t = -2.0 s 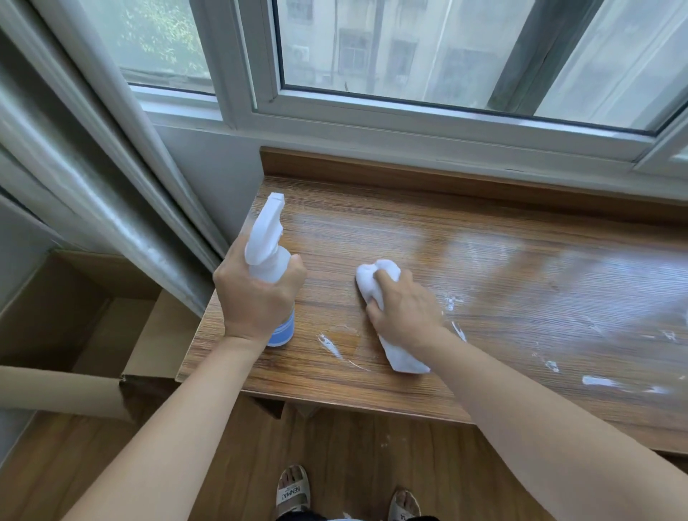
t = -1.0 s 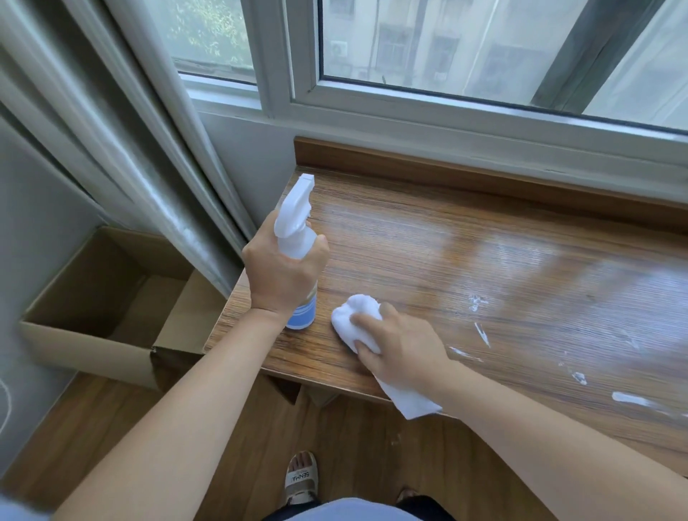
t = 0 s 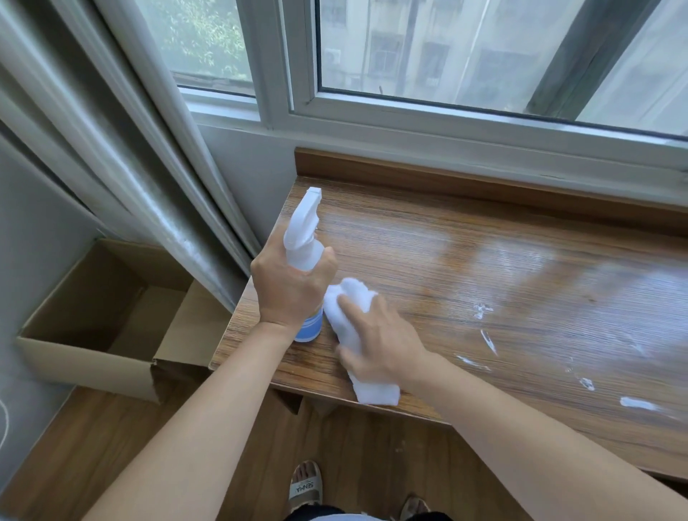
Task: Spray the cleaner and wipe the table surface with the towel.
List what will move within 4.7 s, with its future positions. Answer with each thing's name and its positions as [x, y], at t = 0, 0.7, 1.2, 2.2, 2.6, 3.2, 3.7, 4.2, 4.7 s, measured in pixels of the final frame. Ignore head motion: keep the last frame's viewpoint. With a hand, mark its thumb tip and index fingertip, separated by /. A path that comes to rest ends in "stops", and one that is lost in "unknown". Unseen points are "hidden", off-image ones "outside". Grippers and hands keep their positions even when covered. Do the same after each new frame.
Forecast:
white spray bottle with blue label: [306, 266] [304, 268] [303, 270] [307, 269] [304, 268] [304, 269] [304, 268] [262, 250] [214, 242]
white towel: [359, 341] [380, 345] [367, 307] [400, 354] [407, 298] [374, 288] [396, 312] [377, 319] [339, 287]
left hand: [325, 243]/[310, 227] [324, 246]/[310, 227] [323, 248]/[307, 227] [324, 244]/[312, 229] [324, 244]/[310, 227] [324, 245]/[311, 227] [324, 246]/[311, 228] [277, 229]/[263, 217] [234, 224]/[223, 209]
right hand: [339, 348]/[344, 305] [365, 333]/[374, 316] [352, 296]/[358, 281] [384, 351]/[386, 329] [393, 285]/[401, 277] [362, 273]/[369, 263] [381, 303]/[375, 273] [361, 320]/[359, 295] [321, 277]/[332, 265]

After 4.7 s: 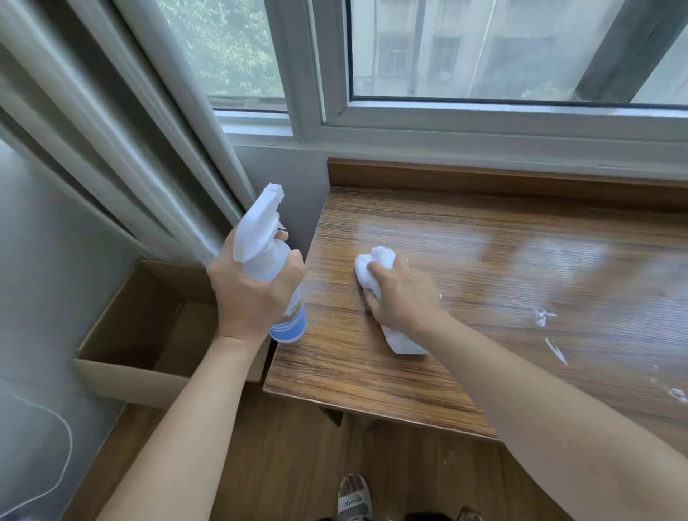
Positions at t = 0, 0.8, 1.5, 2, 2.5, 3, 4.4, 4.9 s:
white spray bottle with blue label: [271, 266] [433, 332] [399, 351] [430, 357] [443, 275] [451, 266] stops
white towel: [388, 300] [599, 379] [661, 410] [677, 422] [589, 409] [552, 284] [537, 365] [524, 289]
left hand: [290, 247]/[277, 231] [476, 332]/[488, 316] [433, 342]/[434, 328] [466, 351]/[479, 334] [467, 261]/[453, 238] [479, 246]/[455, 230] stops
right hand: [369, 291]/[378, 277] [578, 344]/[589, 314] [644, 373]/[652, 338] [658, 382]/[668, 346] [558, 399]/[577, 364] [540, 258]/[545, 247] [519, 360]/[510, 338] [509, 263]/[515, 255]

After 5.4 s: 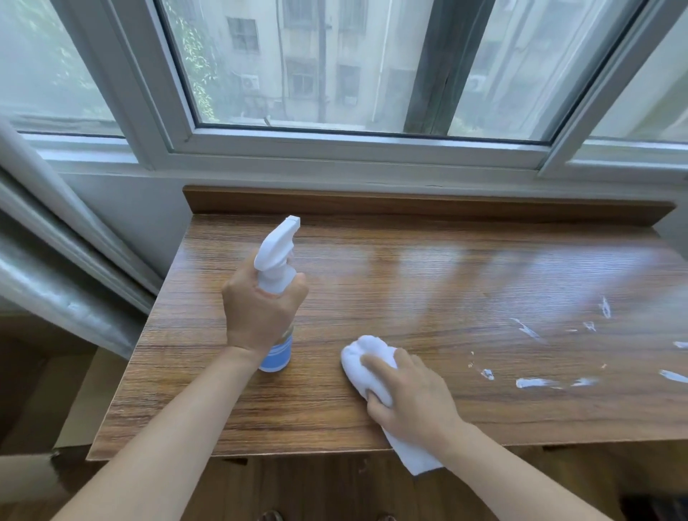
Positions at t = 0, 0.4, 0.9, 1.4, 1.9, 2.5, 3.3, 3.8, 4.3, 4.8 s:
white spray bottle with blue label: [276, 294] [275, 295] [280, 297] [297, 287] [271, 289] [282, 287] [404, 357] [423, 375] [420, 369] [449, 329]
white towel: [387, 401] [402, 303] [389, 390] [368, 277] [378, 371] [363, 295] [588, 384] [637, 421] [661, 455] [641, 404]
left hand: [297, 273]/[287, 256] [296, 275]/[284, 258] [303, 277]/[288, 261] [320, 277]/[311, 252] [293, 267]/[280, 257] [304, 265]/[292, 252] [434, 362]/[438, 343] [449, 382]/[467, 365] [449, 380]/[459, 361] [481, 323]/[485, 300]
right hand: [371, 396]/[366, 367] [388, 282]/[398, 275] [367, 382]/[367, 357] [350, 256]/[360, 251] [358, 357]/[360, 332] [344, 281]/[358, 272] [575, 350]/[586, 323] [620, 384]/[629, 353] [643, 414]/[657, 384] [620, 366]/[621, 335]

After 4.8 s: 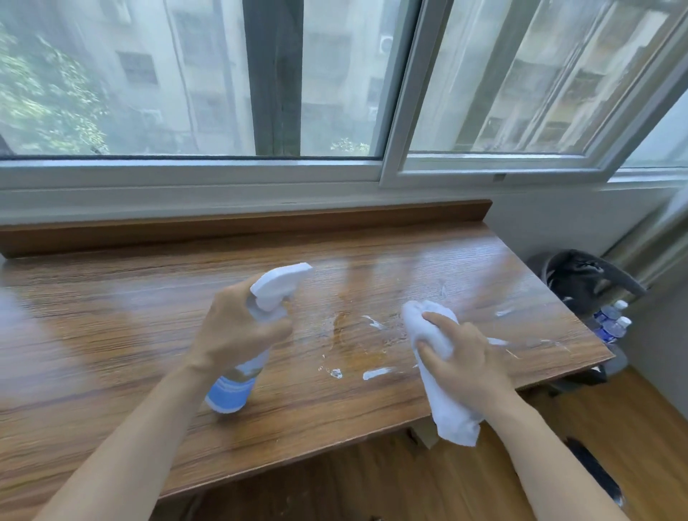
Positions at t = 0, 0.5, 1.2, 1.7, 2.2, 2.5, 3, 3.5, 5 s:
white spray bottle with blue label: [254, 336] [261, 307] [271, 309] [272, 307] [274, 306] [273, 309] stops
white towel: [441, 371] [395, 339] [384, 334] [389, 366] [361, 303] [376, 367] [337, 322] [352, 356] [349, 342]
left hand: [284, 324]/[290, 302] [276, 287]/[268, 272] [291, 287]/[279, 272] [292, 285]/[283, 271] [294, 283]/[287, 271] [291, 287]/[279, 272] stops
right hand: [422, 340]/[424, 313] [380, 312]/[390, 304] [368, 309]/[374, 300] [369, 369]/[373, 339] [344, 285]/[349, 275] [360, 364]/[355, 345] [317, 305]/[322, 294] [333, 349]/[324, 331] [330, 324]/[331, 314]

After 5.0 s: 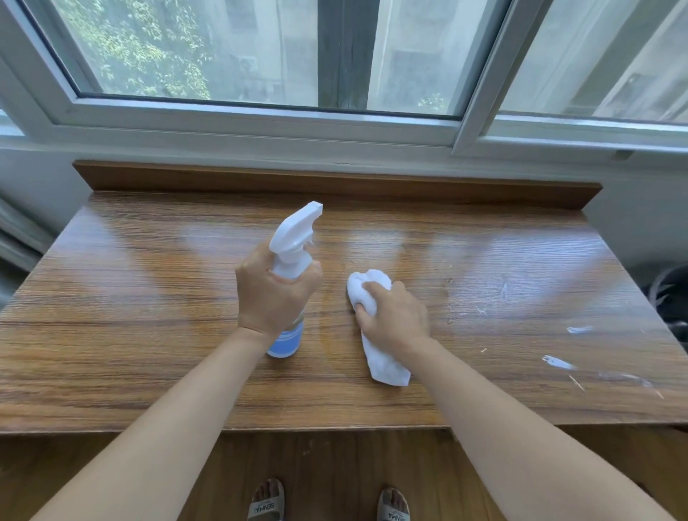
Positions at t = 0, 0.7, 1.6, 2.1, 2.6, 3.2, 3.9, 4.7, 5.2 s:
white spray bottle with blue label: [289, 280] [292, 278] [247, 287] [174, 305] [209, 297] [308, 273] [322, 270] [319, 263] [315, 264]
white towel: [377, 327] [346, 315] [346, 349] [318, 408] [332, 401] [391, 377] [399, 334] [398, 274] [380, 320]
left hand: [313, 260]/[303, 242] [316, 258]/[305, 244] [267, 267]/[260, 251] [193, 279]/[184, 262] [224, 275]/[215, 258] [329, 255]/[326, 237] [346, 253]/[337, 240] [342, 246]/[337, 231] [336, 244]/[330, 232]
right hand: [360, 303]/[364, 292] [322, 293]/[326, 287] [326, 340]/[319, 313] [302, 415]/[290, 396] [314, 403]/[297, 381] [371, 360]/[373, 336] [380, 313]/[388, 303] [381, 253]/[385, 244] [356, 306]/[344, 293]

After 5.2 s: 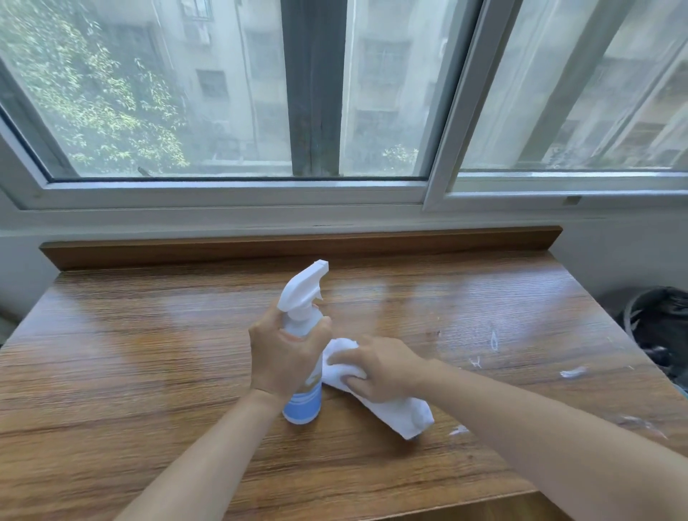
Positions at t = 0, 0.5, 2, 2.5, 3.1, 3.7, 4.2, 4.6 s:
white spray bottle with blue label: [303, 342] [305, 345] [420, 347] [424, 310] [421, 310] [414, 314] [414, 310] [422, 308]
white towel: [374, 388] [367, 369] [584, 426] [522, 325] [500, 331] [506, 352] [513, 394] [510, 315]
left hand: [323, 319]/[316, 305] [327, 320]/[318, 305] [451, 332]/[449, 316] [445, 292]/[433, 268] [438, 293]/[426, 276] [433, 295]/[421, 274] [431, 288]/[423, 271] [440, 289]/[428, 270]
right hand: [348, 376]/[334, 362] [339, 357]/[343, 338] [572, 381]/[585, 356] [507, 304]/[498, 291] [484, 307]/[489, 303] [493, 323]/[497, 312] [491, 373]/[485, 357] [494, 298]/[492, 283]

